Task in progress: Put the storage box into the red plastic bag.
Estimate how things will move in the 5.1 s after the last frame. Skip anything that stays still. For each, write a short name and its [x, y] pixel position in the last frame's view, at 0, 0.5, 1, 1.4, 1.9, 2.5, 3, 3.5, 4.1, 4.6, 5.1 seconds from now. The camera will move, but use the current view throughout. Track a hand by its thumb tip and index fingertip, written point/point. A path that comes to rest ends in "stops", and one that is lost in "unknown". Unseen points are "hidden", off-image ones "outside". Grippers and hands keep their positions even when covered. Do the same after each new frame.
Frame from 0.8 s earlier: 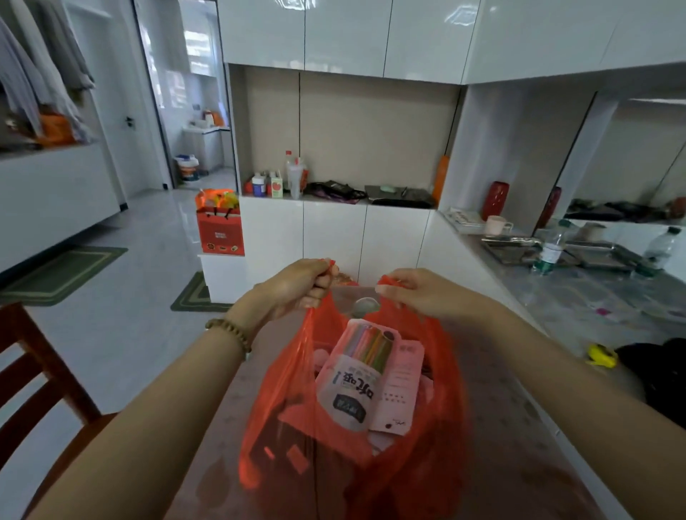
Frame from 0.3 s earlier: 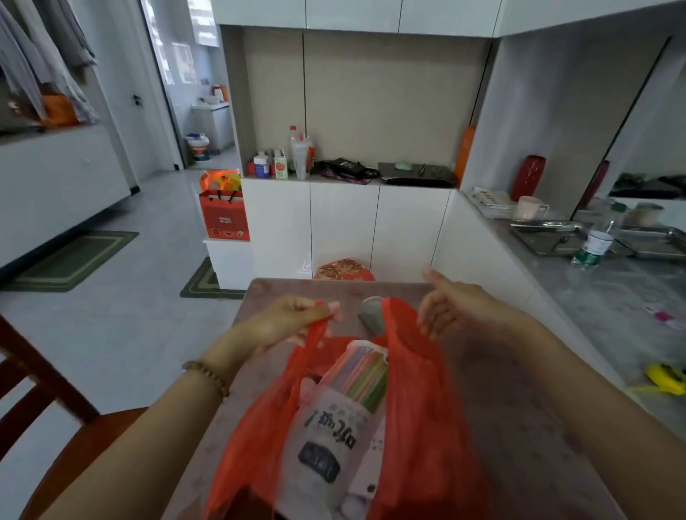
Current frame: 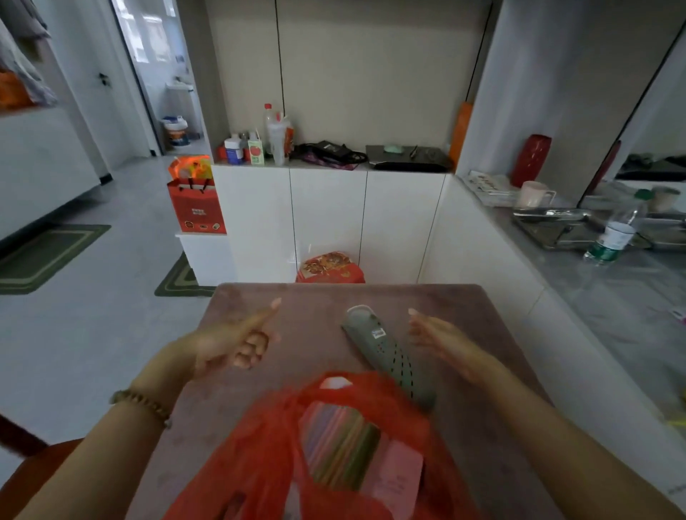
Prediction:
red plastic bag: [332, 461] [332, 461] [332, 461] [337, 490] outside outside outside outside outside outside outside
gray-green perforated storage box: [386, 354] [380, 348] [371, 306] [356, 331] outside hidden outside outside stops
pack of colored straws: [334, 456] [334, 456] [334, 456] [334, 456] [334, 456] [334, 456] [334, 456] [334, 456] [334, 456] [334, 456] [381, 489]
left hand: [287, 306]/[282, 350] [345, 315]/[349, 336] [348, 326]/[355, 368] [320, 369]/[346, 406] outside outside outside unknown
right hand: [407, 313]/[405, 328] [376, 369]/[393, 350] [368, 328]/[389, 309] [358, 354]/[383, 320] [346, 501]/[353, 430] unknown

